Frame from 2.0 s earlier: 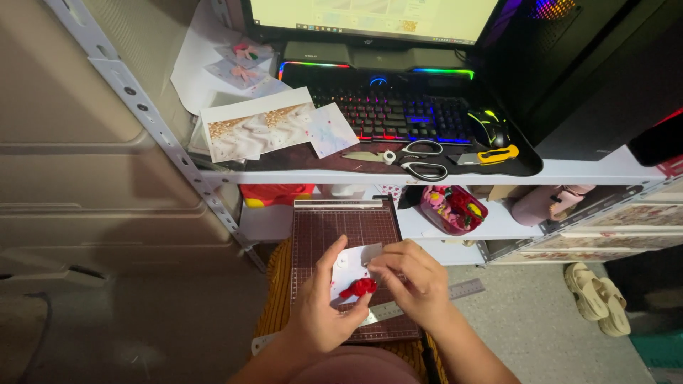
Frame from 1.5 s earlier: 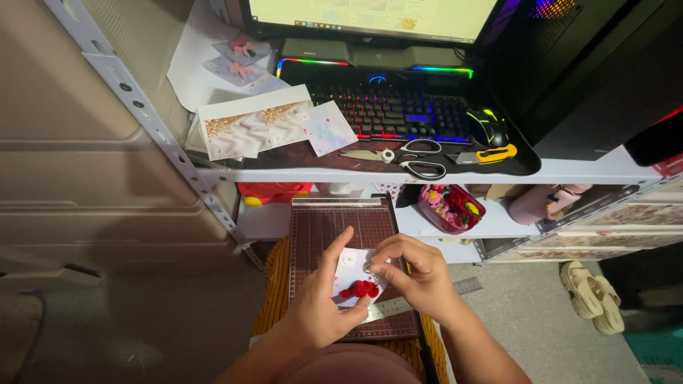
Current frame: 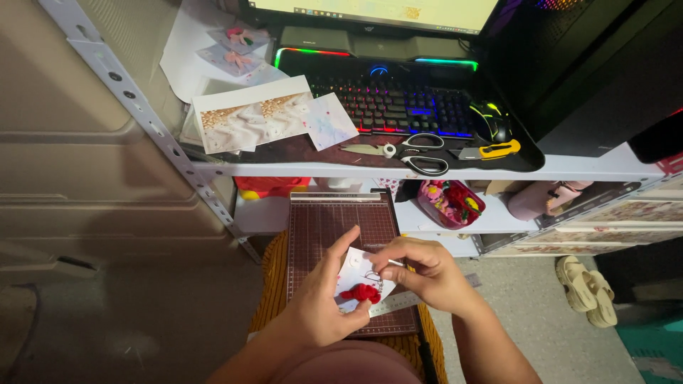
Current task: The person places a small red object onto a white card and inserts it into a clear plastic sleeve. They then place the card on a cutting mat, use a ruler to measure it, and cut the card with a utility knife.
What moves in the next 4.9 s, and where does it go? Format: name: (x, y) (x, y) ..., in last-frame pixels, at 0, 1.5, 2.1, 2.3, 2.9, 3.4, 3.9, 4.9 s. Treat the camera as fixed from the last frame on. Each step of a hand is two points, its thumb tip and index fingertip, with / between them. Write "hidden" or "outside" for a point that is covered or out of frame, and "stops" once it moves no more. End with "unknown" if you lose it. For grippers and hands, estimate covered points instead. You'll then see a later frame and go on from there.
red fuzzy bow charm: (362, 293) (368, 281) (359, 271) (360, 270) (361, 261) stops
white pastel-patterned card: (362, 277) (366, 277) (363, 267) (365, 267) (362, 261) stops
left hand: (367, 305)/(356, 231) (367, 293)/(359, 252) (362, 278)/(360, 257) (360, 278)/(361, 252) (363, 272)/(366, 258) (361, 269)/(351, 235) (368, 276)/(368, 249) (362, 272)/(361, 238)
right hand: (381, 274)/(371, 262) (377, 263)/(381, 258) (374, 273)/(375, 251) (377, 271)/(374, 253) (384, 260)/(374, 239) (385, 260)/(375, 240) (385, 252)/(371, 236) (379, 250)/(365, 242)

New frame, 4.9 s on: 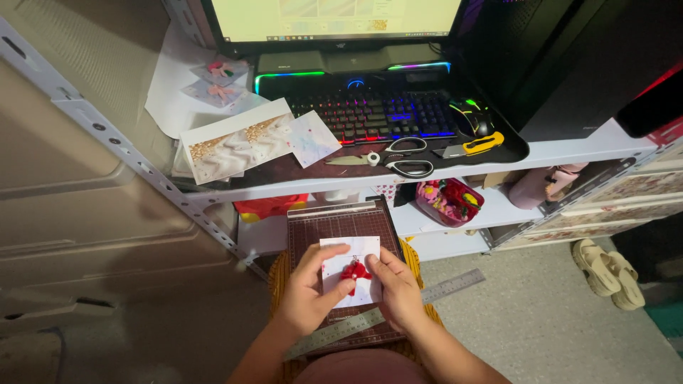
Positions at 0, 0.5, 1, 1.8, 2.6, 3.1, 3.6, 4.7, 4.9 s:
red fuzzy bow charm: (355, 273) (352, 272) (347, 272) (341, 305) (364, 276) (361, 276) (360, 277) (380, 263) (383, 263)
white pastel-patterned card: (351, 271) (349, 269) (348, 269) (346, 298) (362, 275) (361, 274) (360, 275) (378, 262) (379, 262)
left hand: (352, 281)/(348, 248) (348, 282)/(346, 251) (342, 276)/(349, 258) (347, 313)/(348, 252) (318, 235)/(279, 215) (301, 233)/(283, 230) (270, 253)/(272, 254) (304, 220)/(284, 231) (308, 221)/(310, 229)
right hand: (370, 258)/(356, 252) (362, 267)/(355, 245) (354, 273)/(352, 251) (347, 315)/(349, 287) (366, 286)/(363, 275) (364, 284)/(361, 274) (362, 284)/(359, 279) (382, 272)/(379, 261) (383, 271)/(380, 262)

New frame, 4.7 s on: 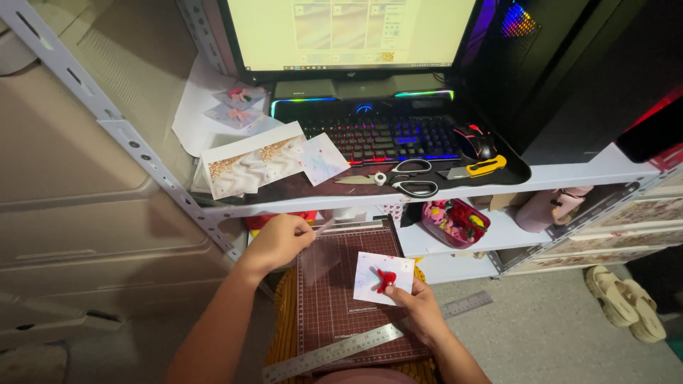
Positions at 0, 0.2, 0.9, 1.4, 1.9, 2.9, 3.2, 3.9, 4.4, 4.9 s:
red fuzzy bow charm: (385, 279) (388, 279) (420, 267) (405, 263) (418, 248) (391, 287) (386, 300) (382, 297) (381, 294) (380, 289)
white pastel-patterned card: (383, 278) (384, 278) (411, 262) (395, 259) (410, 245) (390, 289) (386, 303) (382, 299) (382, 295) (381, 291)
clear plastic sleeve: (319, 245) (325, 245) (341, 261) (361, 269) (364, 277) (342, 279) (324, 292) (327, 288) stops
left hand: (312, 234)/(293, 244) (316, 235)/(318, 243) (340, 250)/(346, 233) (358, 266)/(360, 231) (353, 269)/(356, 263) (344, 287)/(347, 265) (342, 298)/(346, 283) (347, 297)/(355, 278) (359, 302)/(365, 284) (358, 305)/(363, 290)
right hand: (386, 288)/(384, 278) (388, 288)/(385, 279) (420, 279)/(415, 261) (403, 277)/(398, 255) (414, 262)/(415, 248) (393, 296)/(392, 289) (388, 308)/(390, 304) (385, 304)/(383, 303) (382, 300)/(383, 298) (382, 295)/(385, 293)

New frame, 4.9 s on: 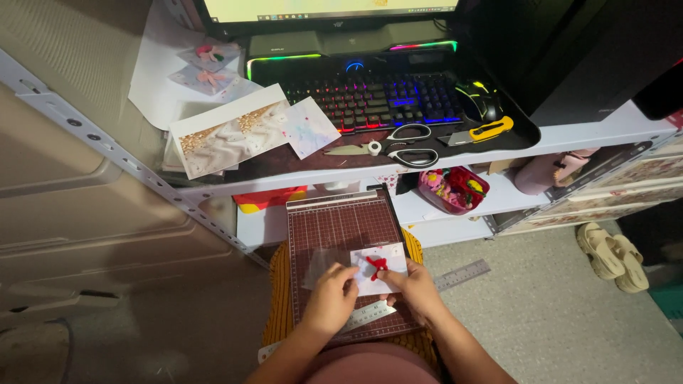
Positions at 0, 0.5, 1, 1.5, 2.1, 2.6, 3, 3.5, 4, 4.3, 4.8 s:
red fuzzy bow charm: (378, 267) (377, 264) (375, 264) (371, 265) (369, 265) (363, 275) (363, 275) (361, 278) (361, 266) (360, 254) (368, 259)
white pastel-patterned card: (379, 269) (378, 266) (377, 266) (371, 266) (369, 266) (362, 277) (361, 278) (360, 281) (360, 270) (361, 257) (366, 260)
clear plastic sleeve: (326, 269) (328, 266) (328, 265) (326, 269) (332, 271) (341, 290) (342, 294) (343, 296) (344, 288) (350, 277) (356, 281)
left hand: (355, 284)/(359, 267) (356, 281)/(357, 260) (360, 279)/(356, 258) (361, 283)/(358, 251) (353, 267)/(354, 238) (351, 264)/(351, 264) (353, 265)/(353, 267) (358, 271)/(356, 271) (353, 259)/(354, 258) (349, 246)/(350, 246) (351, 254)/(353, 257)
right hand: (379, 273)/(383, 271) (377, 273)/(379, 267) (376, 272)/(377, 266) (370, 272)/(372, 265) (371, 275)/(369, 264) (367, 284)/(364, 275) (367, 284)/(361, 270) (364, 288)/(362, 276) (377, 262)/(378, 238) (384, 276)/(398, 241) (387, 272)/(389, 273)

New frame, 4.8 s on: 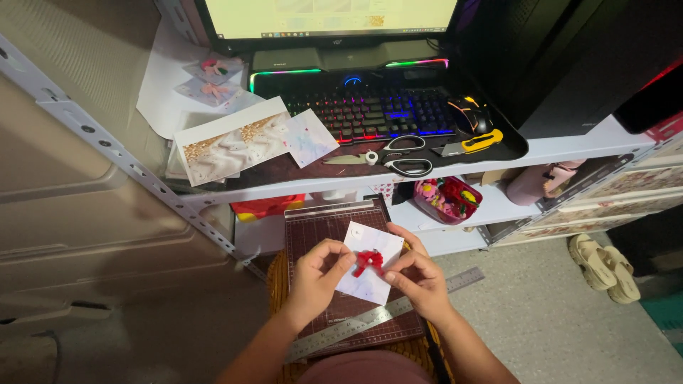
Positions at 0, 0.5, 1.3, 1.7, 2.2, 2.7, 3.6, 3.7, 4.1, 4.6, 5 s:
red fuzzy bow charm: (368, 262) (372, 275) (373, 278) (372, 282) (372, 281) (372, 287) (370, 286) (369, 287) (371, 297) stops
white pastel-patterned card: (367, 263) (369, 279) (370, 286) (368, 288) (368, 287) (367, 294) (364, 289) (364, 290) (364, 304) stops
clear plastic sleeve: (357, 284) (366, 299) (369, 303) (368, 302) (368, 299) (367, 301) (364, 294) (364, 295) (364, 307) stops
left hand: (352, 257)/(354, 261) (359, 272)/(356, 274) (355, 270)/(353, 270) (354, 268)/(351, 267) (353, 267)/(352, 266) (354, 269)/(354, 267) (354, 265)/(351, 264) stops

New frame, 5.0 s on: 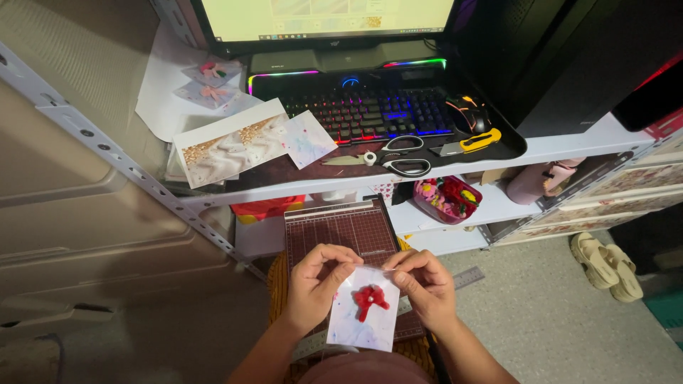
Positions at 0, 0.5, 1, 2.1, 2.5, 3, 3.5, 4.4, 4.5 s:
red fuzzy bow charm: (369, 300) (369, 298) (372, 300) (370, 273) (373, 274) (376, 278) (374, 279) (351, 279) (350, 284)
white pastel-patterned card: (364, 309) (364, 306) (367, 308) (365, 280) (368, 283) (371, 286) (370, 289) (347, 283) (347, 288)
clear plastic sleeve: (364, 310) (364, 308) (367, 310) (365, 283) (368, 287) (371, 293) (370, 296) (345, 287) (345, 291)
left hand: (350, 265)/(351, 264) (349, 265)/(350, 263) (350, 262)/(354, 262) (352, 232)/(353, 235) (351, 228)/(353, 233) (378, 260)/(375, 240) (366, 250)/(366, 231) (364, 254)/(363, 253) (370, 258)/(368, 256)
right hand: (396, 274)/(399, 275) (397, 275)/(400, 275) (399, 273)/(400, 272) (387, 252)/(391, 255) (393, 247)/(394, 251) (394, 248)/(395, 252) (391, 250)/(392, 253) (371, 262)/(369, 257) (368, 276)/(367, 274)

